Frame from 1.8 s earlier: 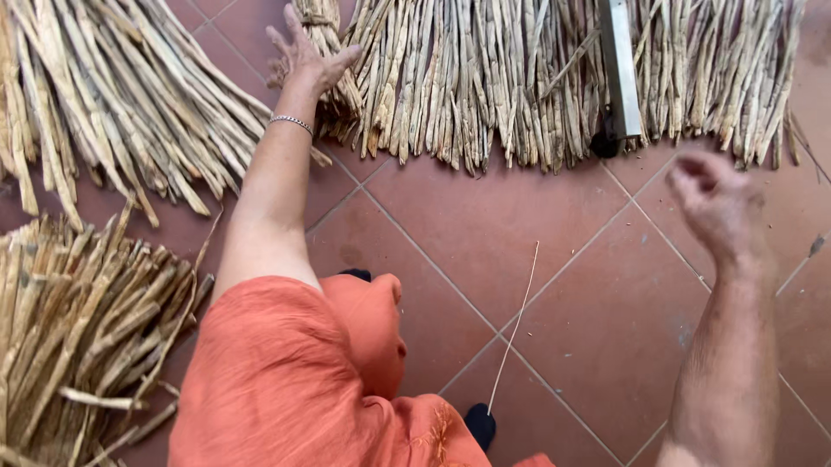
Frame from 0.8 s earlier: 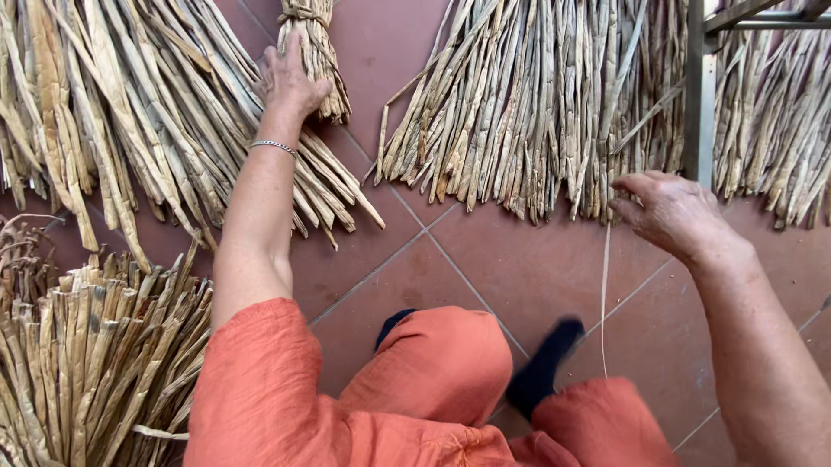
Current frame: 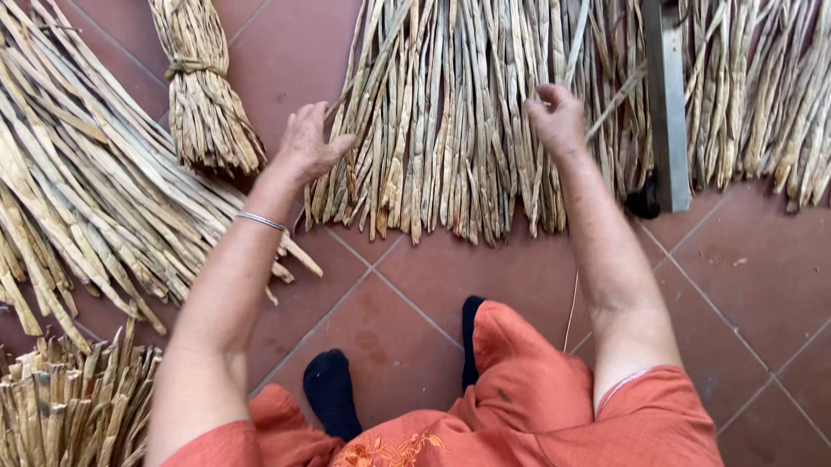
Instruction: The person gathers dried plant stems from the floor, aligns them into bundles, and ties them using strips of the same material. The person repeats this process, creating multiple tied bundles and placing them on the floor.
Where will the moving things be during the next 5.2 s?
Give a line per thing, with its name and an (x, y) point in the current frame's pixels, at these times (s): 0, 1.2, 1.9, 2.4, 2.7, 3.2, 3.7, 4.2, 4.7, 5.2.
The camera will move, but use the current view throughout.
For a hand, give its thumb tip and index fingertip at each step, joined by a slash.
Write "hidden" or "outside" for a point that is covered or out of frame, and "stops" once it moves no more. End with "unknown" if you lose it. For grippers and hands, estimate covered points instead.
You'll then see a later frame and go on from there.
bundle of pale dried stems: (435, 110) (435, 114) (450, 118) (489, 88) (479, 91) (441, 93) (377, 130) (294, 168) (284, 163) (293, 172)
left hand: (356, 139)/(325, 104) (442, 119)/(386, 99) (466, 190)/(435, 128) (496, 158)/(456, 36) (491, 169)/(427, 34) (490, 188)/(436, 53) (442, 165)/(417, 125) (330, 178)/(317, 153) (309, 163)/(303, 159) (310, 168)/(305, 163)
right hand: (526, 99)/(536, 82) (462, 110)/(485, 95) (460, 160)/(454, 137) (484, 145)/(492, 89) (478, 170)/(483, 63) (451, 149)/(447, 122) (426, 165)/(394, 102) (325, 191)/(307, 123) (377, 8)/outside outside

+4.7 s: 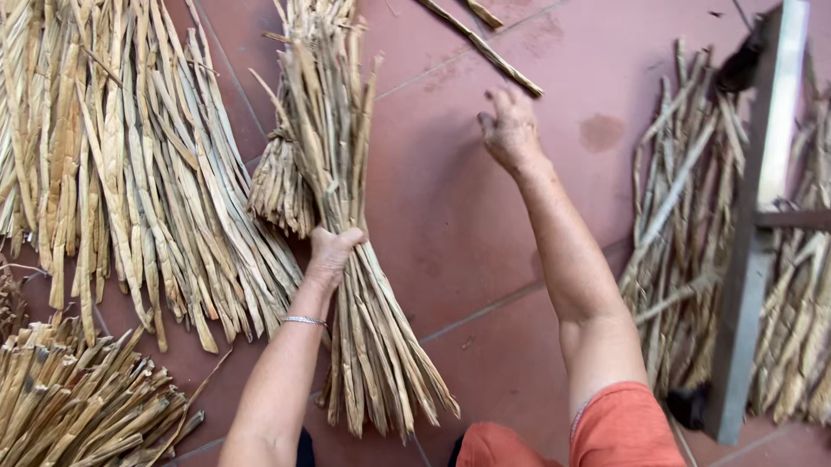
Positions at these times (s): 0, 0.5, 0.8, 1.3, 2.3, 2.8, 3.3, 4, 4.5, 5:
bundle of pale dried stems: (340, 221) (341, 226) (344, 229) (367, 238) (374, 326) (379, 323) (429, 300) (470, 329) (508, 319) (471, 308)
bent loose dried stem: (480, 47) (442, 20) (468, 46) (537, 312) (483, 336) (486, 326) hidden hidden hidden hidden
dried stem tying strip: (482, 13) (482, 13) (539, 37) (550, 180) (572, 270) stops
left hand: (364, 235)/(359, 227) (362, 242)/(360, 234) (361, 241)/(357, 231) (383, 252)/(380, 239) (382, 304)/(389, 286) (391, 304)/(395, 287) (446, 331)/(447, 291) (497, 351)/(490, 315) (524, 377)/(533, 330) (494, 336)/(488, 298)
right hand: (481, 115)/(489, 90) (488, 60)/(484, 36) (522, 91)/(519, 83) (531, 328)/(532, 313) (487, 342)/(494, 334) (480, 335)/(492, 330) (486, 313)/(471, 282) (531, 354)/(539, 307) (550, 312)/(518, 282) (507, 301)/(470, 265)

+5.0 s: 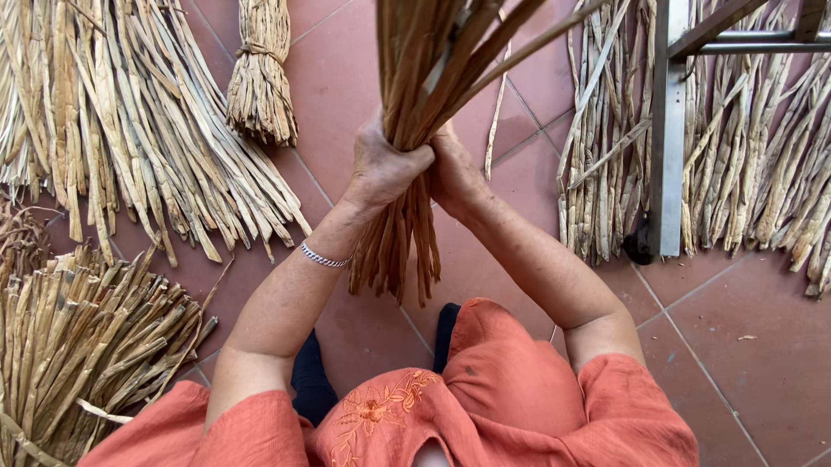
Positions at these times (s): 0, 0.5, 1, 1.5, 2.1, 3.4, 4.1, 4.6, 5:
bundle of pale dried stems: (409, 130) (328, 152) (379, 163) (405, 167) (423, 198) (416, 205) (435, 199) (428, 185) (427, 190)
dried stem tying strip: (499, 101) (499, 101) (487, 107) (439, 152) (413, 188) (396, 184) (409, 178) hidden hidden
left hand: (430, 144)/(420, 111) (352, 161)/(341, 140) (399, 171)/(395, 160) (422, 170)/(425, 165) (432, 218)/(410, 187) (418, 196)/(411, 195) (440, 215)/(435, 210) (424, 196)/(421, 186) (418, 202)/(413, 195)
right hand: (437, 112)/(409, 104) (480, 105)/(509, 98) (470, 105)/(474, 102) (453, 156)/(449, 145) (425, 199)/(424, 195) (418, 211)/(417, 194) (422, 200)/(418, 190) (419, 191)/(421, 185) (419, 192)/(419, 185)

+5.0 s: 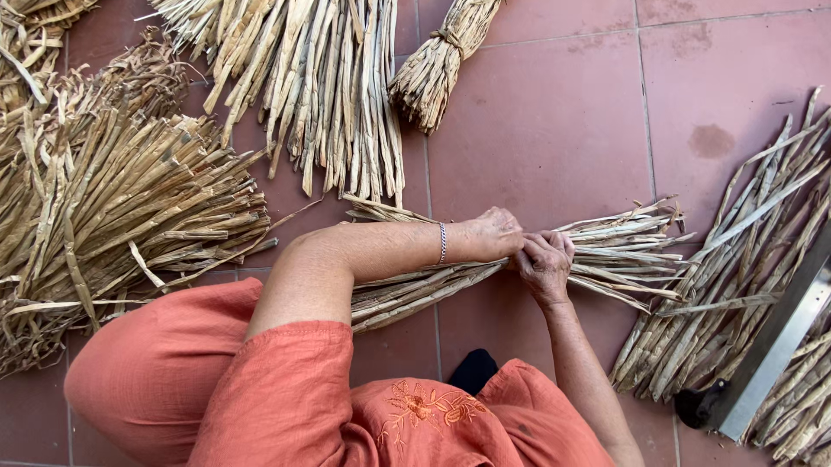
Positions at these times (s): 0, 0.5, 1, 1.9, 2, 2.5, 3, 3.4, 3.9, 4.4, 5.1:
tightly tied bundle of dried stems: (444, 52) (444, 52) (444, 52) (444, 52) (444, 52) (444, 52) (444, 52) (444, 52) (444, 52) (485, 63) (597, 68)
bundle of pale dried stems: (519, 249) (520, 255) (511, 257) (512, 254) (511, 255) (500, 258) (495, 255) (515, 189) (573, 143) (599, 130) (634, 160)
dried stem tying strip: hidden hidden (512, 252) (504, 251) (503, 251) (498, 251) (495, 252) (517, 185) (582, 128) (646, 72) hidden
left hand: (504, 254)/(502, 244) (518, 230)/(514, 223) (505, 261)/(489, 259) (504, 265)/(499, 254) (523, 262)/(512, 258) (492, 242)/(478, 245) (457, 297)/(482, 236) (486, 251)/(488, 185) (537, 117)/(519, 35) (453, 117)/(441, 59) (495, 165)/(496, 124)
right hand: (513, 247)/(517, 241) (512, 253)/(517, 246) (504, 262)/(513, 246) (502, 265)/(528, 217) (506, 261)/(531, 214) (504, 244)/(516, 228) (508, 252)/(519, 239) (499, 290)/(524, 264) (571, 201)/(581, 196) (583, 208)/(595, 197) (637, 231)/(651, 225)

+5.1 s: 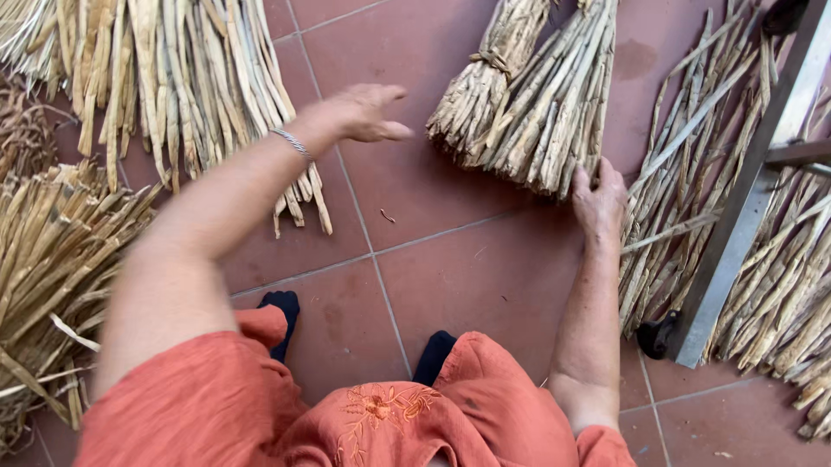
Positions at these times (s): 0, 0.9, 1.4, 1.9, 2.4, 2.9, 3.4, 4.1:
bundle of pale dried stems: (565, 91) (606, 30) stops
bunch of long dried stems: (240, 97) (247, 75) (265, 35) (350, 75) (359, 67) (368, 84) (366, 87) (344, 120)
pile of loose tan stems: (130, 78) (112, 63) (137, 45) (133, 22) outside (267, 31) (246, 22) (217, 88)
left hand: (411, 137)/(404, 88) (205, 83)/(136, 59) (302, 131)/(255, 74) (191, 40)/outside (196, 67)/outside (185, 1)/outside (210, 57)/(202, 29) (328, 152)/(274, 51)
right hand: (581, 171)/(594, 160) (349, 164)/(354, 132) (300, 124)/(333, 88) (374, 190)/(421, 152) (374, 197)/(419, 154) (372, 201)/(419, 159) (367, 206)/(413, 163) (336, 187)/(411, 150)

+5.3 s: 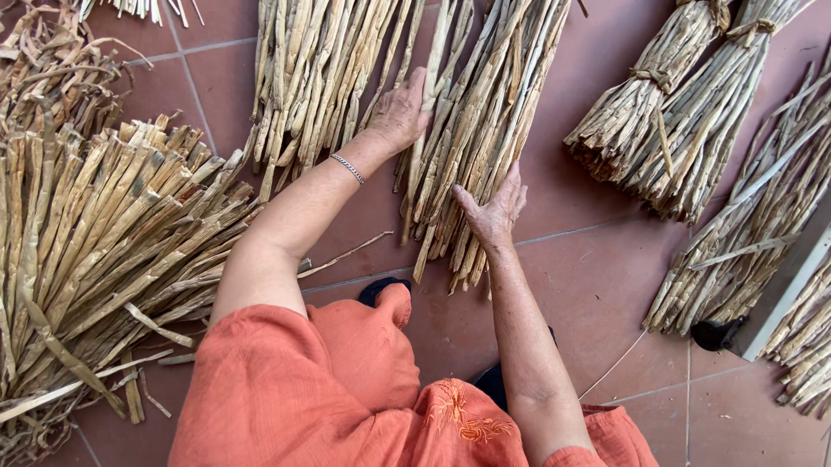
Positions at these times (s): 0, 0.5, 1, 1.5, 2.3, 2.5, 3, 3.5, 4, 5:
bunch of long dried stems: (483, 123) (492, 127) (492, 144) (567, 145) (596, 100) (594, 94) (555, 100) (485, 109) (358, 110) (570, 113)
left hand: (435, 94)/(432, 68) (456, 103)/(443, 71) (509, 157)/(486, 122) (529, 197)/(544, 121) (554, 149)/outside (553, 163)/(598, 4) (563, 143)/(568, 68) (513, 119)/(526, 90) (399, 127)/(399, 82) (480, 104)/(442, 22)
right hand: (445, 182)/(522, 144) (462, 175)/(533, 150) (501, 129)/(501, 130) (537, 172)/(563, 149) (569, 148)/(616, 83) (543, 133)/(567, 75) (518, 143)/(543, 72) (530, 127)/(542, 38) (492, 172)/(487, 142) (535, 129)/(547, 100)

